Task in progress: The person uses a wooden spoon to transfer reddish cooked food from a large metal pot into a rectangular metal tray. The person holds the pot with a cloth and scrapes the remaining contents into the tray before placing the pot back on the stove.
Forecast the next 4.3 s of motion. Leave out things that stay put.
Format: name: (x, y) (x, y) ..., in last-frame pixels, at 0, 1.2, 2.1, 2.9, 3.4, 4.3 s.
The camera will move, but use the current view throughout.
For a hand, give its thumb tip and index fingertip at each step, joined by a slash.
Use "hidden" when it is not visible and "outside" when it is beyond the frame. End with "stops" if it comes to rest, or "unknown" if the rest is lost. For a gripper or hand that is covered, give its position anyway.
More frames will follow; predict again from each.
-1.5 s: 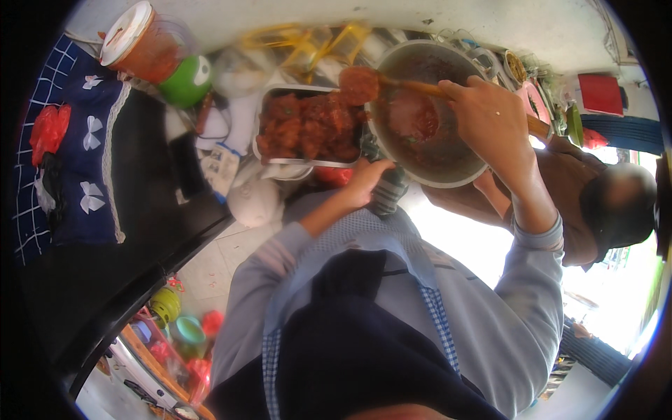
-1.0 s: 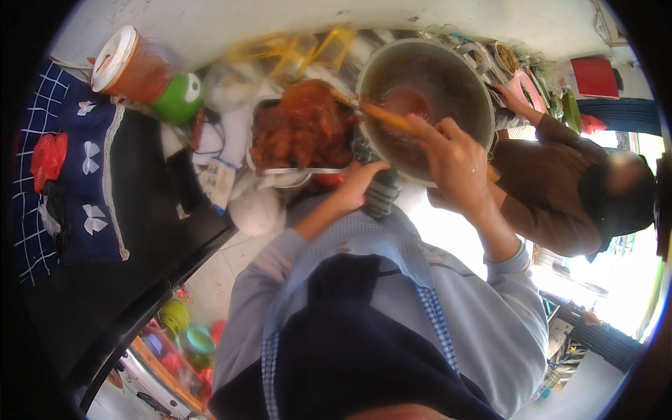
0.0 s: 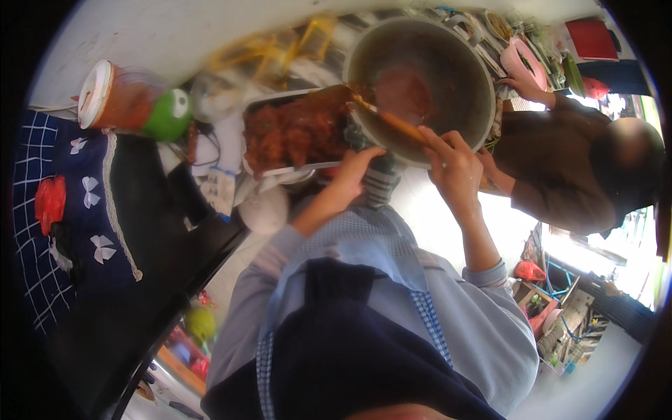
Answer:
large metal wok: (419, 93) (417, 89) (421, 90) (421, 92) (439, 110) (379, 118)
wooden spoon: (395, 122) (470, 51) (462, 37) (445, 111) (494, 104) (480, 41)
dark striped cloth: (379, 178) (377, 173) (383, 173) (383, 178) (372, 211) (325, 233)
left hand: (383, 148)/(377, 143) (380, 146)/(374, 140) (385, 148)/(374, 144) (384, 150)/(372, 138) (364, 182)/(366, 171) (319, 210)/(323, 192)
right hand: (430, 150)/(423, 130) (469, 57)/(470, 57) (453, 38)/(452, 37) (461, 105)/(470, 108) (503, 103)/(503, 97) (464, 43)/(461, 31)

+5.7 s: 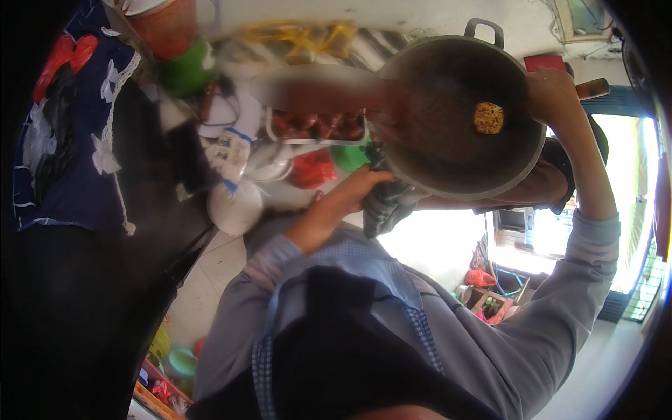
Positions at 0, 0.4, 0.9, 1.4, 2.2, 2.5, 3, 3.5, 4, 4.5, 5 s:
large metal wok: (458, 118) (460, 120) (459, 120) (459, 117) (460, 118) (458, 112) (444, 100) (443, 94) (434, 97) (436, 103) (446, 109)
wooden spoon: (533, 103) (535, 105) (534, 104) (533, 99) (534, 94) (518, 88) (466, 52) (457, 30) (512, 46) (482, 89) (477, 124)
right hand: (534, 94)/(535, 90) (538, 100)/(537, 95) (538, 102)/(537, 94) (536, 96)/(536, 89) (533, 88)/(532, 83) (515, 84)/(514, 80) (462, 40)/(463, 36) (454, 20)/(456, 16) (478, 51)/(481, 43) (490, 103)/(492, 88) (484, 121)/(490, 119)

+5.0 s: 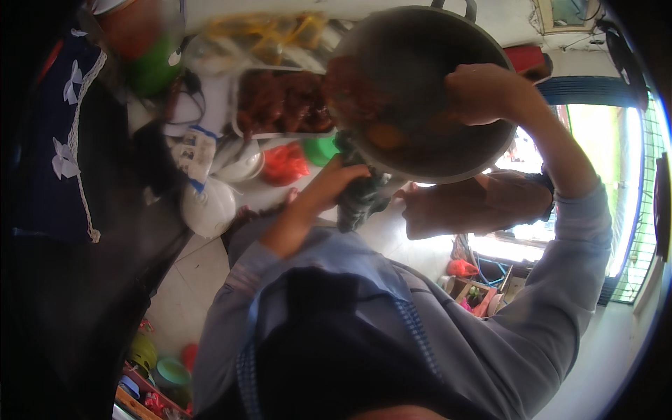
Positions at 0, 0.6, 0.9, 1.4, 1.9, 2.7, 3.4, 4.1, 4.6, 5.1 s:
large metal wok: (420, 94) (426, 105) (428, 110) (428, 112) (429, 113) (428, 114) (424, 92) (409, 77) (397, 75) (401, 70)
wooden spoon: (454, 107) (428, 116) (437, 117) (442, 108) (443, 99) (450, 57) (432, 45) (391, 20) (405, 13) (423, 34)
dark striped cloth: (360, 195) (361, 202) (359, 204) (354, 202) (350, 203) (349, 205) (348, 194) (334, 189) (329, 188) (328, 190)
left hand: (367, 169)/(367, 157) (369, 175)/(372, 167) (368, 178)/(372, 170) (365, 177)/(371, 171) (361, 179)/(367, 174) (361, 182)/(367, 175) (359, 171)/(363, 163) (343, 164)/(347, 151) (336, 163)/(341, 150) (336, 165)/(340, 154)
right hand: (462, 104)/(468, 102) (444, 111)/(449, 115) (452, 110)/(463, 114) (449, 106)/(460, 104) (455, 100)/(461, 92) (454, 58)/(447, 55) (445, 40)/(435, 37) (409, 11)/(393, 8) (413, 12)/(402, 6) (410, 40)/(418, 32)

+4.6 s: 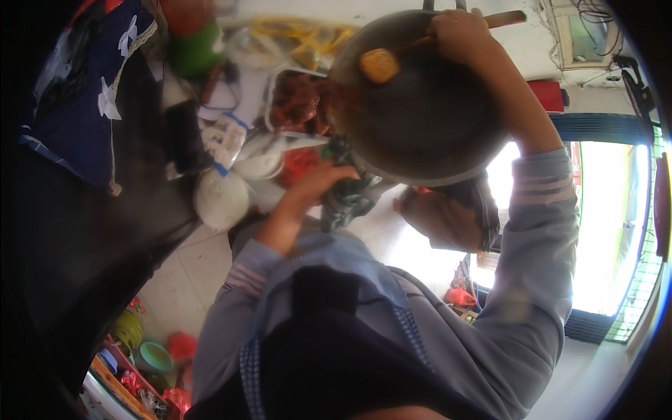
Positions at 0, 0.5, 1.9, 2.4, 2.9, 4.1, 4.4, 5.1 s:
large metal wok: (422, 99) (426, 94) (434, 108) (438, 111) (439, 118) (441, 134) (440, 137) (431, 121)
wooden spoon: (435, 41) (449, 63) (437, 103) (439, 94) (431, 92) (498, 74) (505, 89) (491, 148)
dark striped cloth: (346, 196) (345, 197) (347, 204) (349, 207) (351, 210) (362, 217) (364, 218) (363, 210)
left hand: (356, 174)/(361, 162) (356, 175)/(361, 166) (358, 182)/(363, 176) (361, 185)/(366, 179) (365, 188)/(370, 182) (376, 196)/(378, 187) (379, 197)/(383, 188) (374, 190)/(375, 177)
right hand: (442, 41)/(432, 34) (437, 67)/(445, 60) (422, 114)/(443, 99) (438, 98)/(445, 89) (448, 94)/(441, 91) (474, 78)/(478, 79) (482, 90)/(486, 92) (477, 151)/(488, 140)

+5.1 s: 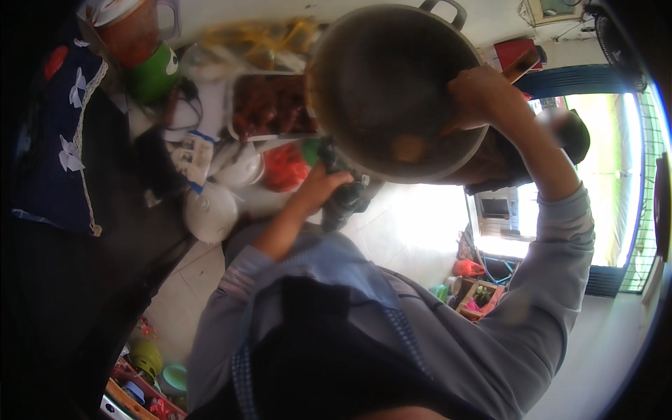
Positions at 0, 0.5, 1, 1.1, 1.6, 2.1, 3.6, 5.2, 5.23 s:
large metal wok: (398, 94) (398, 95) (399, 97) (398, 96) (402, 97) (407, 103) (415, 121) (405, 127) (405, 127)
wooden spoon: (465, 111) (418, 94) (413, 76) (431, 73) (408, 83) (413, 82) (417, 109) (402, 96) (403, 93)
dark striped cloth: (343, 197) (344, 199) (341, 197) (339, 199) (337, 198) (336, 201) (339, 203) (342, 211) (341, 211)
left hand: (350, 176)/(350, 161) (350, 175)/(350, 164) (346, 173)/(349, 165) (345, 172)/(348, 164) (343, 175)/(346, 166) (344, 178)/(348, 171) (351, 182)/(355, 179) (354, 190)/(357, 181) (354, 190)/(357, 181)
right hand: (450, 117)/(460, 103) (410, 98)/(421, 96) (413, 85)/(420, 75) (416, 80)/(424, 70) (405, 85)/(419, 72) (410, 84)/(417, 79) (414, 108)/(423, 103) (434, 112)/(411, 90) (439, 111)/(416, 88)

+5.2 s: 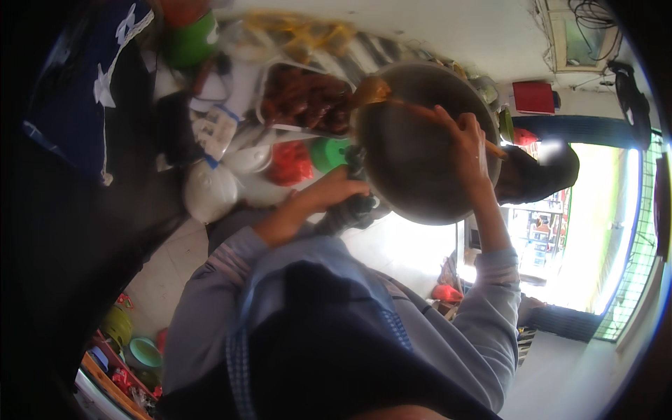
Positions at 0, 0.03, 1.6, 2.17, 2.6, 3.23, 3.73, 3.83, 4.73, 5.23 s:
large metal wok: (425, 143) (425, 142) (426, 127) (430, 125) (428, 122) (430, 136) (435, 137) (433, 140) (412, 177) (403, 211)
wooden spoon: (428, 113) (429, 111) (422, 92) (425, 82) (421, 96) (498, 141) (468, 172) (435, 160) (406, 110) (401, 221)
dark striped cloth: (352, 209) (351, 209) (361, 197) (367, 194) (366, 192) (370, 198) (365, 201) (364, 200) (354, 218) (348, 230)
left hand: (368, 191)/(370, 184) (368, 191)/(371, 184) (377, 178)/(378, 170) (382, 172)/(383, 174) (382, 173)/(383, 163) (385, 180)/(384, 177) (379, 184)/(377, 176) (378, 185)/(376, 176) (366, 205)/(362, 202) (362, 221)/(360, 220)
right hand: (454, 135)/(438, 110) (458, 134)/(443, 109) (438, 106)/(430, 90) (438, 104)/(425, 77) (442, 118)/(425, 92) (491, 137)/(491, 136) (462, 167)/(464, 166) (441, 163)/(438, 158) (410, 139)/(415, 120) (399, 234)/(399, 222)

